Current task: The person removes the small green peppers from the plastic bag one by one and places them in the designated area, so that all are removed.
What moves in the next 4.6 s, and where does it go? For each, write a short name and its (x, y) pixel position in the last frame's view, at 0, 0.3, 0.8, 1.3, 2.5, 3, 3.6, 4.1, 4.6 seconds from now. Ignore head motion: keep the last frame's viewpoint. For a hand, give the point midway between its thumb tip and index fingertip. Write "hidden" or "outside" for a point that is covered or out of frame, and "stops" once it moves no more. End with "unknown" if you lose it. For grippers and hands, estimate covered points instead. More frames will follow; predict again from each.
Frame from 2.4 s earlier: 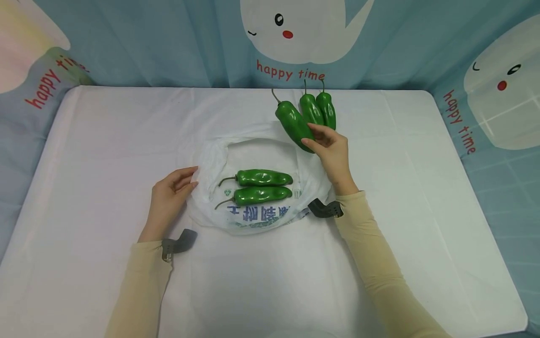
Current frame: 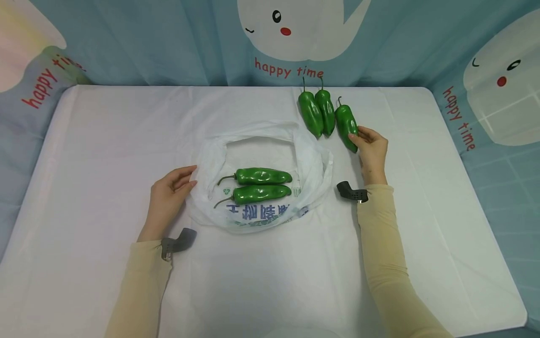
green pepper: (347, 127) (347, 127) (347, 127) (341, 118) (340, 114) stops
right hand: (350, 129) (353, 134) (353, 138) (345, 129) (343, 124) (344, 124) (345, 125) (348, 124) (343, 118)

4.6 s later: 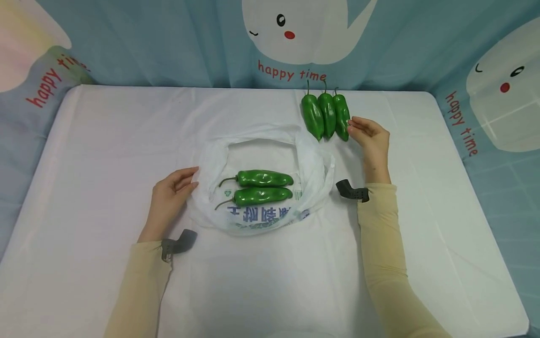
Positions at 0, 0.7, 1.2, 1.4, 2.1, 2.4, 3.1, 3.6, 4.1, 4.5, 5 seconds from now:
right hand: (346, 121) (315, 128) (294, 140) (285, 147) (266, 167) (265, 172) (263, 177) (264, 175) (265, 171) (264, 173) (263, 176)

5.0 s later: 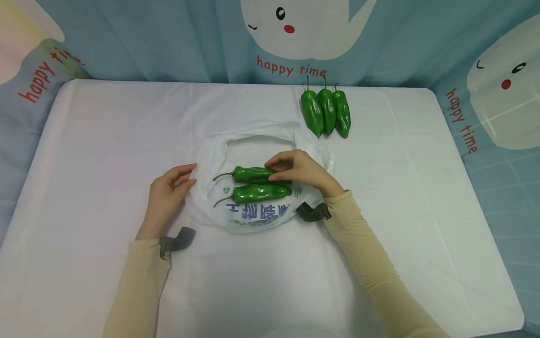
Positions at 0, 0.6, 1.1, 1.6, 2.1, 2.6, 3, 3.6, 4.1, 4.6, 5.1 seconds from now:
green pepper: (261, 175) (260, 174) (261, 169) (263, 164) (265, 158) (273, 147) (286, 135) (307, 122) (324, 116) (338, 114) (353, 112)
right hand: (262, 173) (261, 173) (263, 169) (266, 164) (269, 159) (279, 148) (291, 139) (313, 127) (330, 121) (341, 118) (355, 116)

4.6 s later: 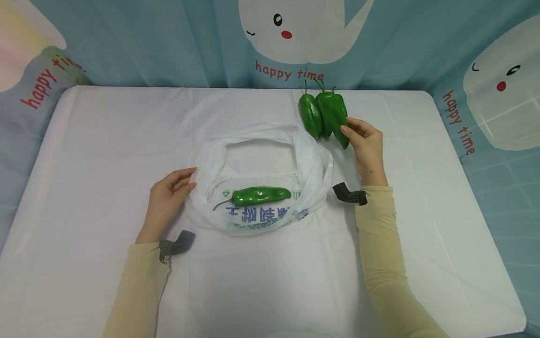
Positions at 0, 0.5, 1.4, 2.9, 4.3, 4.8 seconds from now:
green pepper: (335, 116) (349, 114) (357, 116) (353, 116) (352, 114) (350, 112)
right hand: (338, 121) (352, 118) (359, 120) (357, 123) (357, 123) (360, 117)

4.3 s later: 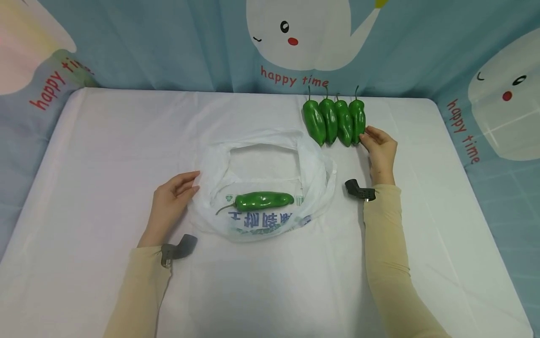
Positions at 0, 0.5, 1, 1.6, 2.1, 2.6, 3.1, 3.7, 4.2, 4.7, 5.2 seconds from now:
right hand: (361, 129) (365, 124) (355, 116) (322, 126) (292, 150) (271, 173) (265, 192) (262, 200) (262, 202) (260, 203) (261, 199)

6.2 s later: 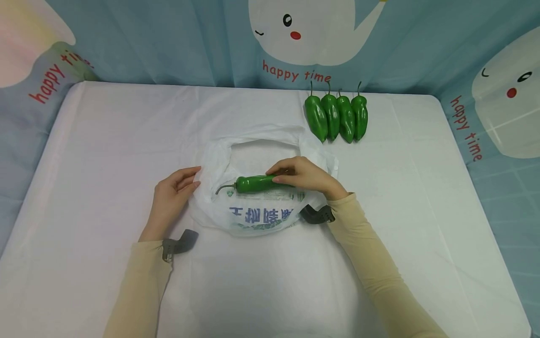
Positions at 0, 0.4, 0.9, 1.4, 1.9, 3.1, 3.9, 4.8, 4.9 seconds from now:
green pepper: (263, 183) (263, 182) (264, 181) (266, 175) (271, 166) (287, 145) (298, 135) (310, 127) (311, 127)
right hand: (265, 179) (265, 177) (264, 180) (267, 174) (273, 166) (293, 145) (305, 137) (317, 130) (318, 129)

